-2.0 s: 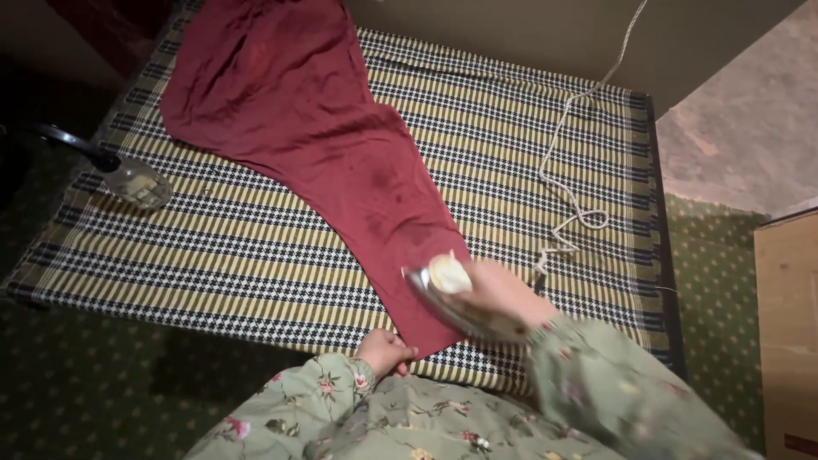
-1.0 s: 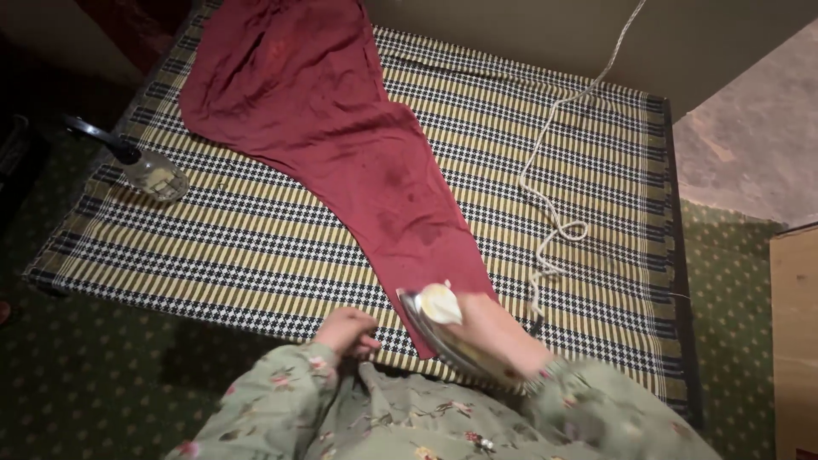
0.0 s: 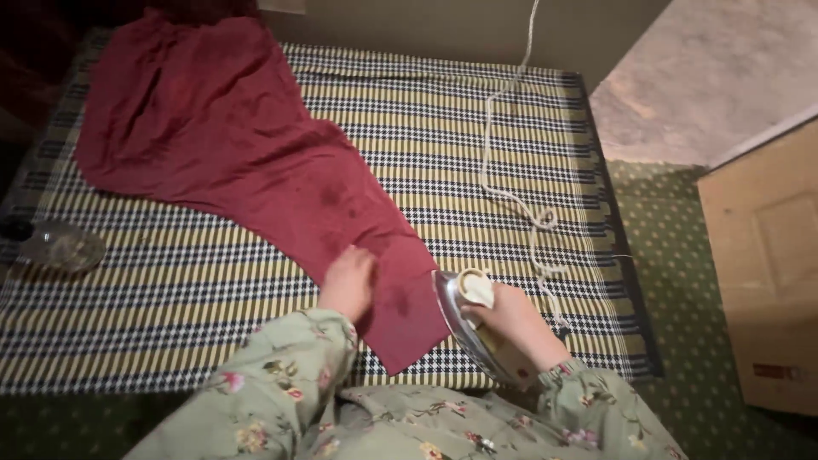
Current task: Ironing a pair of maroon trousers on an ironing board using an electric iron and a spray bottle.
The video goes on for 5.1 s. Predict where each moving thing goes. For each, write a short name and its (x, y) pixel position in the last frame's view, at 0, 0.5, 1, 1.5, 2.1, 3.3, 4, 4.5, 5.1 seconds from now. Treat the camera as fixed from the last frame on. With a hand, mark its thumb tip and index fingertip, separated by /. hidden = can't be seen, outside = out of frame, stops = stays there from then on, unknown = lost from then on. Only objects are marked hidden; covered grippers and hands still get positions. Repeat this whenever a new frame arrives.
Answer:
cream and chrome electric iron: (486, 330) (509, 355) (457, 301) (439, 257) (425, 286) (419, 314) (339, 263) (407, 264) (431, 254)
maroon trousers: (256, 160) (256, 160) (256, 160) (237, 144) (256, 173) stops
left hand: (364, 272)/(368, 256) (405, 286)/(399, 245) (386, 201)/(391, 186) (368, 163)/(372, 158) (335, 229)/(335, 200) (274, 268)/(260, 239) (262, 270)/(253, 241) (261, 264)/(251, 236) (266, 260)/(258, 235)
right hand: (465, 311)/(479, 301) (485, 355)/(487, 326) (444, 305)/(448, 279) (420, 251)/(436, 239) (402, 281)/(413, 269) (398, 319)/(396, 298) (318, 263)/(325, 250) (397, 260)/(406, 245) (407, 248)/(422, 236)

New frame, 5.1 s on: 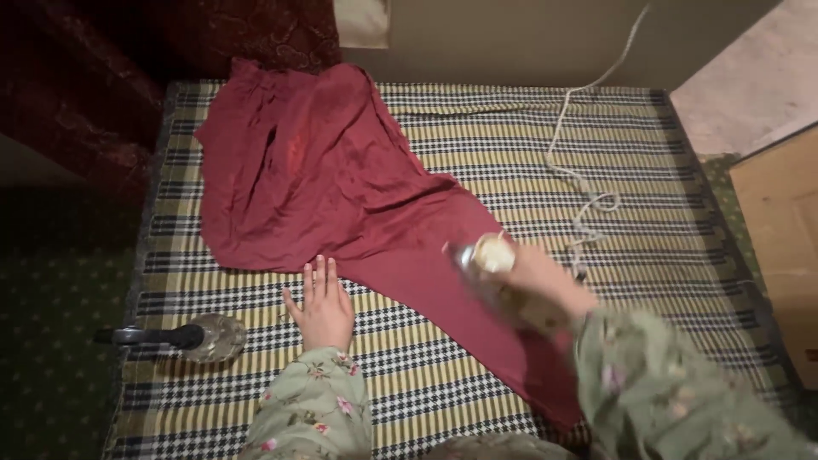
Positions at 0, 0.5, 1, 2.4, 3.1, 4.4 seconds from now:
cream and chrome electric iron: (509, 284) (557, 326) (543, 271) (539, 362) (559, 357) (574, 357)
maroon trousers: (358, 207) (358, 207) (371, 189) (384, 190) stops
left hand: (341, 286)/(332, 261) (352, 292)/(343, 274) (492, 386)/(485, 395) (388, 358)/(360, 337) (403, 364)/(365, 333) (405, 362)/(371, 331)
right hand: (487, 278)/(497, 264) (535, 318)/(546, 299) (522, 254)/(529, 246) (521, 366)/(510, 349) (545, 364)/(525, 347) (566, 369)/(553, 350)

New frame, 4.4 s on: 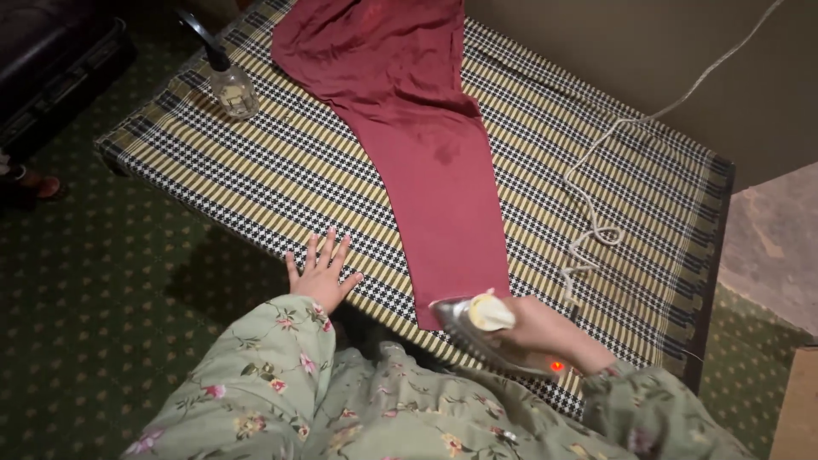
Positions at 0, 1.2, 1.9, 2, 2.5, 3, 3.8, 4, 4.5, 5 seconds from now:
cream and chrome electric iron: (504, 336) (473, 310) (519, 301) (531, 287) (507, 284) (514, 213) (410, 198) (435, 164) (420, 111) (419, 94)
right hand: (490, 340)/(489, 323) (458, 317)/(456, 293) (501, 278)/(512, 274) (514, 264)/(525, 261) (483, 285)/(484, 272) (499, 217)/(511, 208) (420, 238)/(430, 223) (447, 198)/(460, 187) (461, 130)/(461, 149) (464, 112)/(461, 133)

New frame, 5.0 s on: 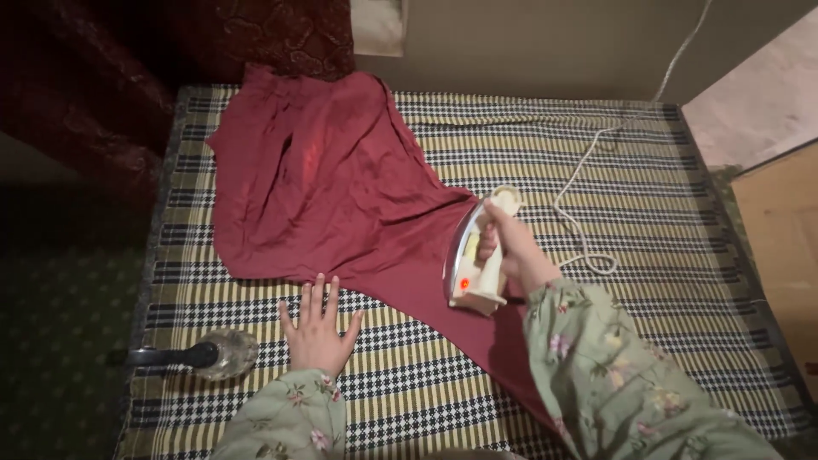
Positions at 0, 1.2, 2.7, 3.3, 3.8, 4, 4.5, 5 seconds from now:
cream and chrome electric iron: (483, 253) (474, 347) (579, 312) (694, 334) stops
maroon trousers: (368, 222) (368, 222) (368, 222) (397, 196) (385, 223) (381, 220) (418, 263) (691, 364)
left hand: (357, 314)/(332, 278) (345, 313)/(332, 280) (341, 337)/(313, 313) (343, 327)/(334, 318) (359, 273)/(356, 275) (315, 234)/(335, 244) (315, 177)/(346, 159) (459, 167)/(475, 151)
right hand: (485, 201)/(496, 226) (452, 338)/(463, 326) (589, 284)/(578, 291) (517, 381)/(524, 376) (551, 402)/(560, 398) (605, 429)/(615, 428) outside outside

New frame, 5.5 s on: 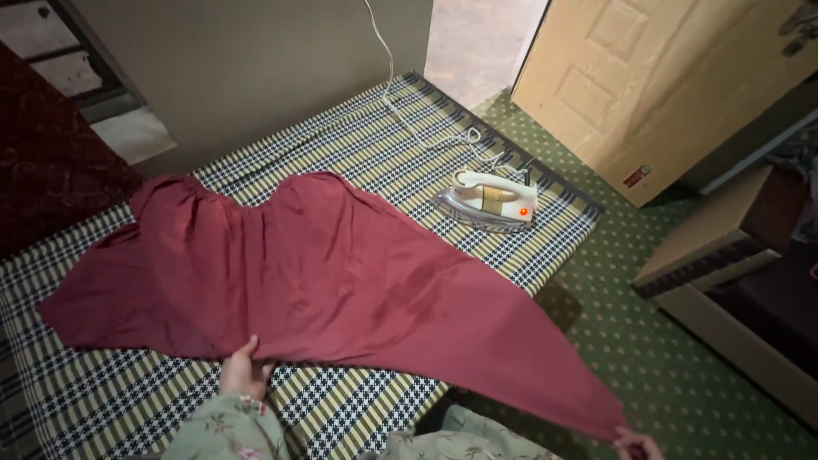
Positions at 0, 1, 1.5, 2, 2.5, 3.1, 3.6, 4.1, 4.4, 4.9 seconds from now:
maroon trousers: (320, 281) (280, 286) (274, 286) (258, 283) (211, 263) (220, 266) (249, 271) stops
clear spray bottle with black trigger: outside outside outside outside outside outside outside outside (80, 424) (345, 311)
left hand: (254, 337)/(256, 333) (381, 381)/(380, 382) (359, 404)/(363, 405) (210, 374)/(216, 374) (155, 336)/(155, 337) (162, 345)/(161, 366) (151, 448)/outside (111, 435)/outside (138, 408)/(80, 440) (384, 352)/(367, 317)
right hand: (619, 434)/(626, 440) (481, 307)/(487, 300) (477, 307)/(481, 311) (388, 241)/(390, 245) (282, 178)/(276, 168) (299, 187)/(294, 175) (354, 243)/(354, 215) (390, 273)/(386, 256) (370, 305)/(364, 290) (337, 316)/(343, 263)

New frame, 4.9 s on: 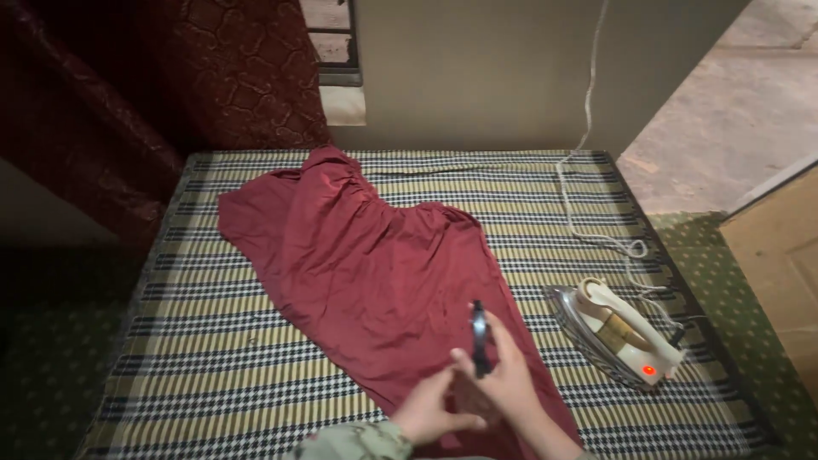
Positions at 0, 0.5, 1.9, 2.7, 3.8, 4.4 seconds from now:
cream and chrome electric iron: (613, 335) (613, 335) (613, 335) (583, 312) (618, 370) (621, 437)
clear spray bottle with black trigger: (478, 371) (520, 404) (567, 413) (258, 330) (245, 351) hidden
left hand: (481, 425)/(477, 377) (367, 375)/(328, 360) (523, 436)/(501, 362) (283, 329)/(252, 341) (360, 358)/(339, 339) (448, 264)/(438, 237)
right hand: (452, 360)/(478, 312) (493, 348)/(482, 359) (536, 367)/(526, 347) (587, 311)/(608, 289) (591, 333)/(596, 355) (609, 398)/(603, 407)

